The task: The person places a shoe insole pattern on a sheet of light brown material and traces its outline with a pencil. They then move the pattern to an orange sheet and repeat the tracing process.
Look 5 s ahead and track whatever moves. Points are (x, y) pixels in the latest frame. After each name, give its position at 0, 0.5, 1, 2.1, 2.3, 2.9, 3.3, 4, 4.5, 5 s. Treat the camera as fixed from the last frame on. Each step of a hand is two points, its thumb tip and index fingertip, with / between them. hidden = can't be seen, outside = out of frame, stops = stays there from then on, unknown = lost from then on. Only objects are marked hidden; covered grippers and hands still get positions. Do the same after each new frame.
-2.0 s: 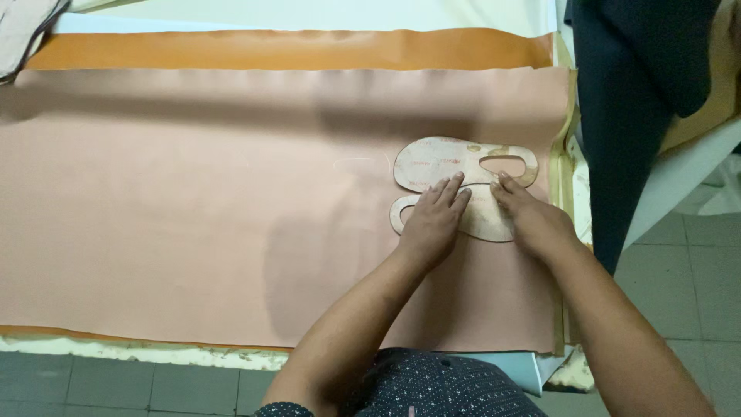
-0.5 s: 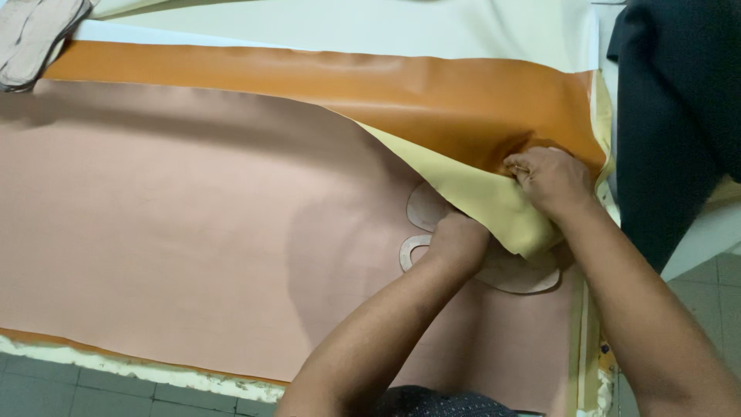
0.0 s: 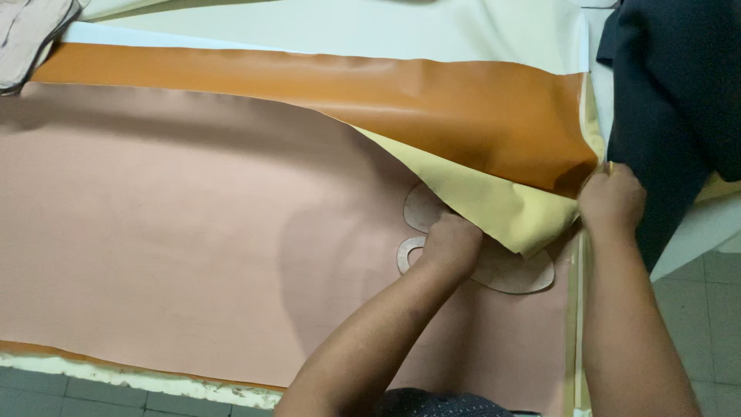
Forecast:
thin marking pencil: hidden hidden hidden hidden hidden (542, 175) (430, 217) (444, 228) (409, 196) (478, 172)
left hand: (462, 247)/(465, 237) (463, 246)/(467, 241) (464, 246)/(467, 243) (461, 252)/(463, 248) (468, 237)/(471, 229) (460, 243)/(461, 218) (477, 257)/(473, 230) (475, 281)/(476, 260) (490, 258)/(496, 238) (482, 243)/(499, 206)
right hand: (605, 175)/(602, 166) (558, 163)/(572, 124) (555, 152)/(560, 136) (589, 133)/(582, 112) (554, 218)/(528, 210) (546, 171)/(544, 167) (429, 214)/(433, 211) (443, 226)/(445, 222) (409, 199)/(413, 194) (484, 176)/(485, 171)

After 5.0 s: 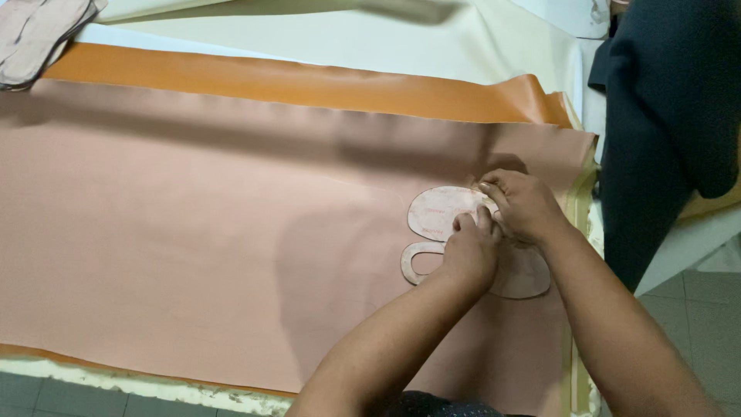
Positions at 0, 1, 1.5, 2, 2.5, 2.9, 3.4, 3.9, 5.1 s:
thin marking pencil: (478, 184) (513, 232) (549, 292) (463, 278) (492, 258) (439, 274) (409, 245) (455, 235) (466, 261)
left hand: (480, 254)/(496, 218) (483, 251)/(492, 243) (468, 249)/(478, 242) (460, 265)/(481, 243) (474, 278)/(472, 271) (479, 306)/(490, 283) (482, 303)/(487, 282) (484, 304)/(485, 285) (481, 305)/(480, 272)
right hand: (484, 188)/(484, 183) (523, 241)/(523, 234) (552, 295)/(553, 292) (467, 285)/(468, 276) (499, 266)/(496, 262) (442, 278)/(442, 273) (411, 249)/(413, 246) (455, 237)/(459, 235) (466, 264)/(469, 261)

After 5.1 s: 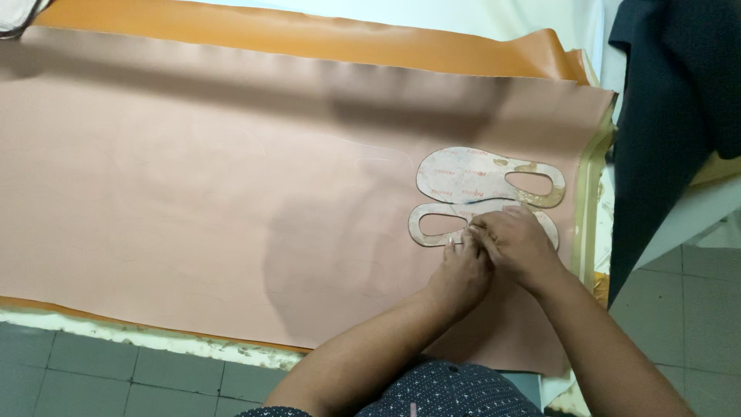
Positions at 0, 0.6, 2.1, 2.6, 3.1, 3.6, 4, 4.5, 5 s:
double insole pattern with cutouts: (487, 203) (488, 203) (482, 205) (482, 206) (482, 204) (482, 204) (484, 203) (485, 202) (444, 215)
thin marking pencil: (471, 226) (430, 209) (550, 191) (520, 166) (495, 193) (481, 199) (524, 196) hidden hidden
left hand: (484, 271)/(484, 239) (485, 273)/(489, 266) (481, 232)/(501, 198) (481, 232)/(502, 201) (476, 253)/(475, 230) (479, 254)/(474, 231) (477, 250)/(478, 230) (451, 253)/(472, 239) (384, 259)/(376, 248)
right hand: (471, 229)/(474, 226) (430, 212)/(431, 210) (551, 190)/(555, 189) (525, 165)/(527, 161) (498, 198)/(498, 193) (485, 203)/(485, 200) (534, 200)/(535, 197) (515, 243)/(555, 224) (486, 263)/(483, 263)

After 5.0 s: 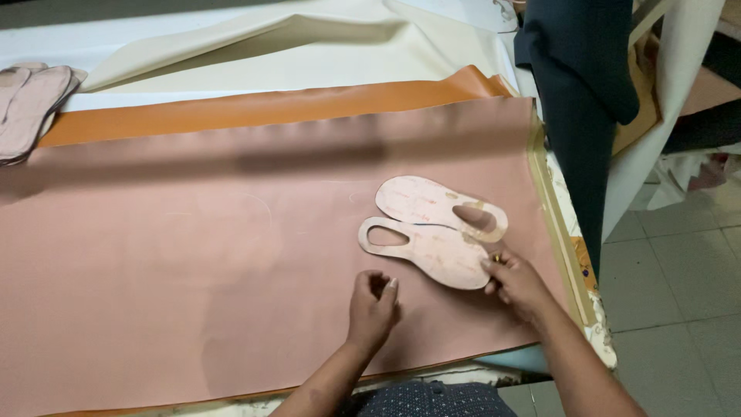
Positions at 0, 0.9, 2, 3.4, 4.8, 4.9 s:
double insole pattern with cutouts: (433, 231) (300, 295) (218, 306) (141, 311) (130, 315) (145, 314)
pinkish-brown sheet with yellow backing: (280, 255) (253, 245) (224, 248) (234, 248) (214, 250) (231, 250)
left hand: (394, 280)/(383, 273) (273, 327)/(279, 324) (186, 340)/(194, 330) (106, 349)/(118, 338) (91, 350)/(110, 340) (107, 349)/(125, 340)
right hand: (482, 261)/(480, 263) (546, 267)/(564, 268) (479, 288)/(481, 275) (478, 265)/(501, 255) (422, 256)/(441, 257) (446, 253)/(461, 259)

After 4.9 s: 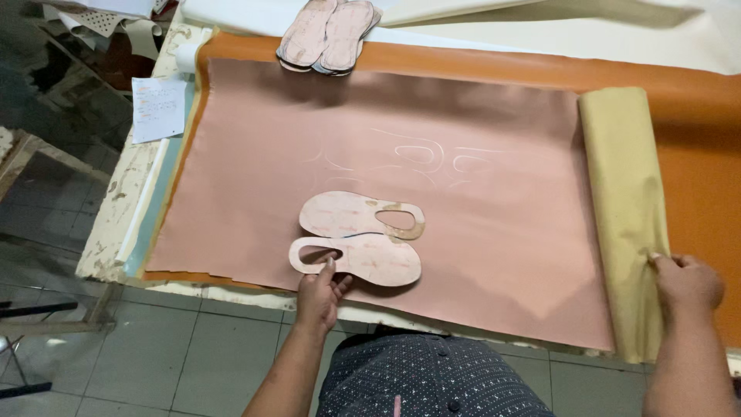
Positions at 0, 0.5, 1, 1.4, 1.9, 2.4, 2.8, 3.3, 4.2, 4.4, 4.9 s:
double insole pattern with cutouts: (359, 237) (391, 249) (403, 255) (411, 274) (404, 274) (420, 281) (386, 266) (388, 273) (370, 281) (370, 291) (371, 287)
pinkish-brown sheet with yellow backing: (415, 203) (418, 199) (429, 205) (444, 214) (446, 216) (484, 220) (482, 222) (479, 222) (456, 222) (510, 228) (489, 230)
left hand: (329, 259)/(335, 256) (356, 266)/(361, 259) (371, 275)/(377, 271) (371, 279)/(379, 273) (361, 277)/(372, 275) (379, 280)/(389, 284) (344, 261)/(334, 257) (348, 269)/(343, 272) (315, 266)/(326, 265) stops
right hand: (654, 254)/(666, 264) (590, 267)/(594, 260) (631, 258)/(643, 263) (572, 263)/(586, 251) (615, 256)/(629, 266) (582, 246)/(598, 245) (588, 264)/(622, 259) (572, 250)/(625, 236) (534, 250)/(551, 241) (591, 250)/(606, 230) (520, 243)/(551, 231)

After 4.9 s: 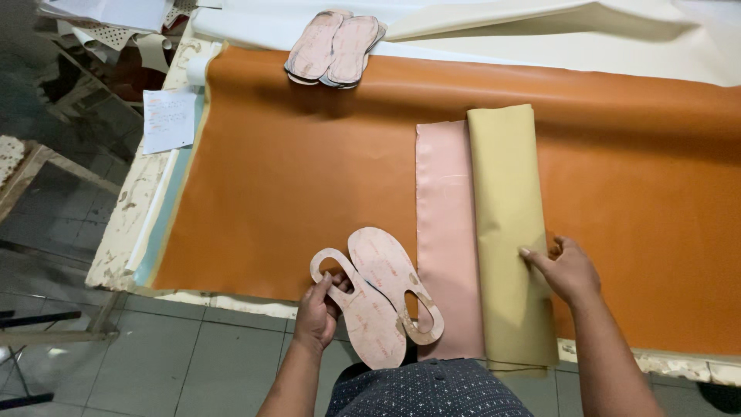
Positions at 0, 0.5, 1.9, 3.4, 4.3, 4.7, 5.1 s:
double insole pattern with cutouts: (376, 295) (381, 295) (366, 274) (345, 206) (349, 191) (353, 198) (356, 204)
pinkish-brown sheet with yellow backing: (492, 237) (502, 237) (533, 2) hidden hidden hidden hidden
left hand: (326, 275)/(336, 273) (332, 272)/(342, 273) (330, 267)/(311, 269) (298, 221)/(304, 218) (229, 158)/(218, 143) (229, 163)/(216, 146) (226, 165)/(211, 146)
right hand: (523, 250)/(554, 239) (498, 261)/(511, 249) outside (398, 230)/(401, 227) (383, 203)/(397, 193) (387, 210)/(401, 203) (389, 217)/(403, 208)

